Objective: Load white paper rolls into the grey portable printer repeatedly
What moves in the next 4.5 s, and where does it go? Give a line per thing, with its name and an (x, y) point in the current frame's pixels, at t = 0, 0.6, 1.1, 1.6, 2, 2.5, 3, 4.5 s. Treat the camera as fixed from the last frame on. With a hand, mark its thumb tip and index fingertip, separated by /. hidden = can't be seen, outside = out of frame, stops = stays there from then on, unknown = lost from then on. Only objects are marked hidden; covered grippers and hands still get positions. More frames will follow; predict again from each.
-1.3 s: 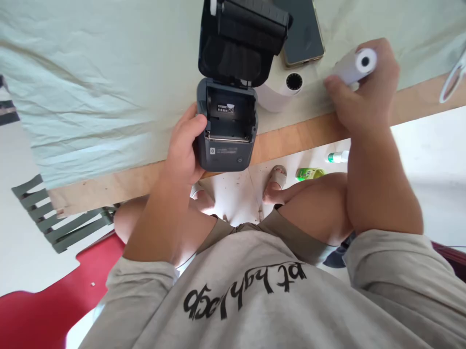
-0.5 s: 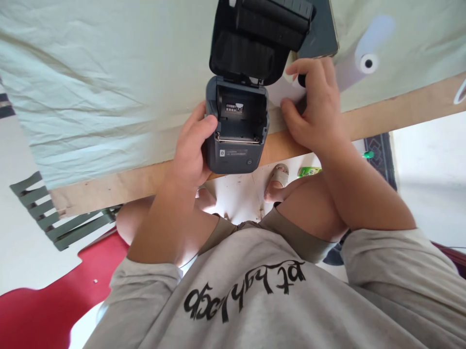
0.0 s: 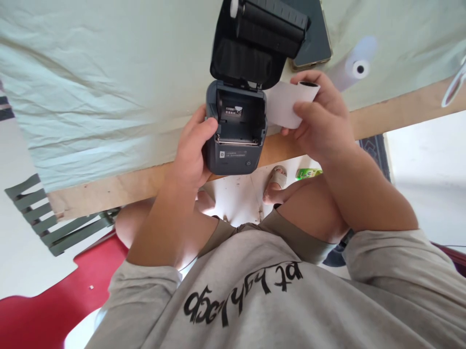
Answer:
white paper roll with wide black core: (299, 103) (297, 106) (301, 102) (308, 98) (241, 114) (240, 129) (246, 153) (242, 156)
left hand: (215, 110)/(230, 110) (209, 111)/(227, 111) (210, 111)/(227, 112) (210, 110)/(228, 109) (211, 112)/(227, 113) (238, 147)/(212, 80) (244, 154)/(217, 83) (201, 100)/(224, 110)
right hand: (289, 106)/(293, 82) (291, 100)/(290, 85) (293, 95)/(300, 69) (270, 128)/(282, 57) (257, 125)/(246, 127) (276, 115)/(279, 101) (252, 125)/(248, 82) (245, 137)/(239, 89)

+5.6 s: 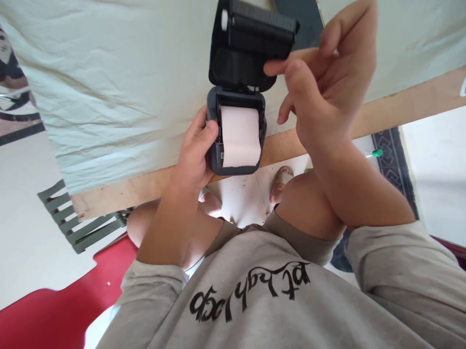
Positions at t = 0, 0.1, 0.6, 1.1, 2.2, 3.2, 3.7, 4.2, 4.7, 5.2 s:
white paper roll with wide black core: (240, 128) (240, 127) (241, 135) hidden (282, 97) stops
white paper roll with narrow core: (342, 75) (342, 75) (342, 75) (342, 75) hidden (341, 72) (337, 81) (298, 105) (226, 114) (228, 134)
left hand: (213, 112)/(230, 108) (213, 111)/(230, 108) (219, 115)/(232, 115) (213, 109)/(229, 114) (216, 110)/(228, 116) (211, 115)/(229, 114) (212, 115)/(231, 113) (212, 113)/(230, 114) (216, 117)/(225, 112) (224, 130)/(224, 114)
right hand: (289, 60)/(312, 79) (263, 84)/(281, 102) (251, 141)/(249, 123) unknown

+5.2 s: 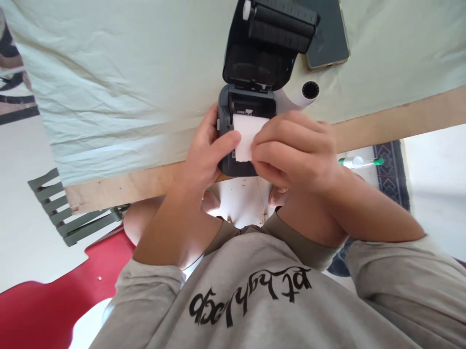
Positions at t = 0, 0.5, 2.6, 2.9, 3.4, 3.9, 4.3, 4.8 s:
grey portable printer: (247, 118) (251, 119) (218, 125) (232, 125) (239, 125) (235, 125) stops
white paper roll with narrow core: (250, 133) (254, 133) hidden (234, 153) (248, 144) (279, 153) (392, 73) (360, 80)
left hand: (240, 128)/(239, 111) (251, 153)/(227, 85) unknown
right hand: (262, 149)/(257, 163) (298, 89)/(325, 7) (221, 152)/(221, 76) (240, 144)/(246, 93) (262, 119)/(257, 126) (285, 153)/(291, 113) (353, 78)/(371, 74) (354, 87)/(389, 34)

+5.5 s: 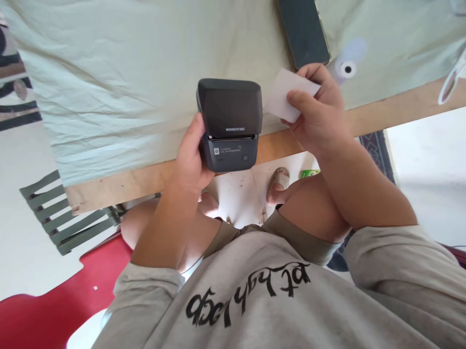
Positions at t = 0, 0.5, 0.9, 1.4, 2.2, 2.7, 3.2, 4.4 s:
white paper roll with wide black core: (299, 95) (289, 109) (286, 107) (277, 113) (246, 146) (249, 106) (239, 107) (233, 159)
left hand: (198, 110)/(221, 112) (194, 109)/(217, 109) (196, 109)/(220, 111) (195, 107)/(219, 108) (202, 101)/(226, 110) (203, 108)/(226, 116) (216, 110)/(226, 119) (221, 132)/(221, 117)
right hand: (281, 97)/(293, 81) (273, 121)/(282, 101) (285, 103)/(284, 85) (273, 110)/(273, 94) (247, 164)/(223, 147) (247, 120)/(221, 86) (246, 117)/(244, 115) (239, 141)/(230, 89)

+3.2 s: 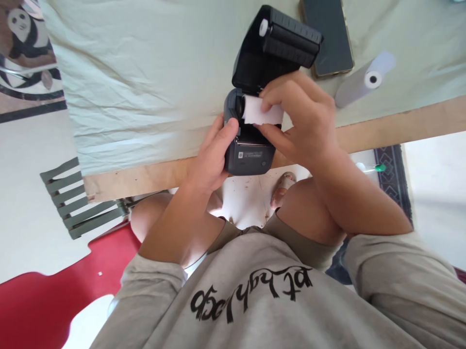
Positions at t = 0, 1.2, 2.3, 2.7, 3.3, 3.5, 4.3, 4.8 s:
grey portable printer: (250, 126) (250, 131) (247, 128) (259, 117) (264, 121) (268, 121) (252, 120) (253, 118)
white paper roll with wide black core: (260, 111) (249, 162) (244, 155) (257, 129) (261, 134) (268, 134) (307, 102) (300, 104)
left hand: (237, 112)/(244, 121) (241, 135)/(240, 119) (215, 110)/(235, 121) (234, 112)/(247, 117) (252, 125)/(259, 120) (254, 125)/(259, 120) (227, 110)/(244, 116) (232, 109)/(246, 113)
right hand: (265, 120)/(264, 119) (258, 145)/(252, 92) (263, 153)/(258, 85) (301, 96)/(311, 89) (268, 134)/(263, 131) (276, 143)/(266, 122) (291, 120)/(305, 88) (348, 104)/(369, 63)

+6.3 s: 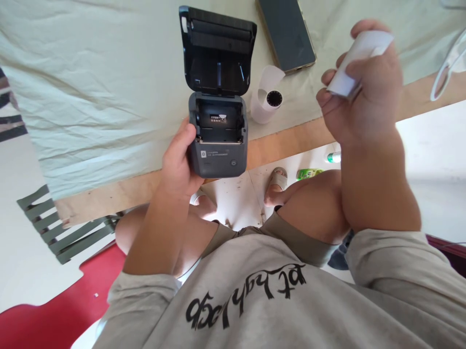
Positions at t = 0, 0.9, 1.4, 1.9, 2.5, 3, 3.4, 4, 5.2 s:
grey portable printer: (218, 124) (218, 130) (216, 127) (219, 128) (218, 138) (218, 144) (216, 143) (220, 140) (220, 133)
white paper roll with narrow core: (357, 64) (217, 109) (212, 133) (217, 143) (220, 174) (215, 178) (215, 174) (221, 170) (223, 144)
left hand: (190, 120)/(208, 118) (198, 128)/(206, 119) (193, 127)/(206, 123) (218, 154)/(202, 114) (213, 167)/(193, 108) (203, 143)/(211, 126) (201, 141)/(208, 121) (180, 124)/(205, 125) (198, 136)/(210, 124)
right hand: (338, 72)/(339, 48) (237, 124)/(231, 121) (229, 130)/(232, 143) unknown

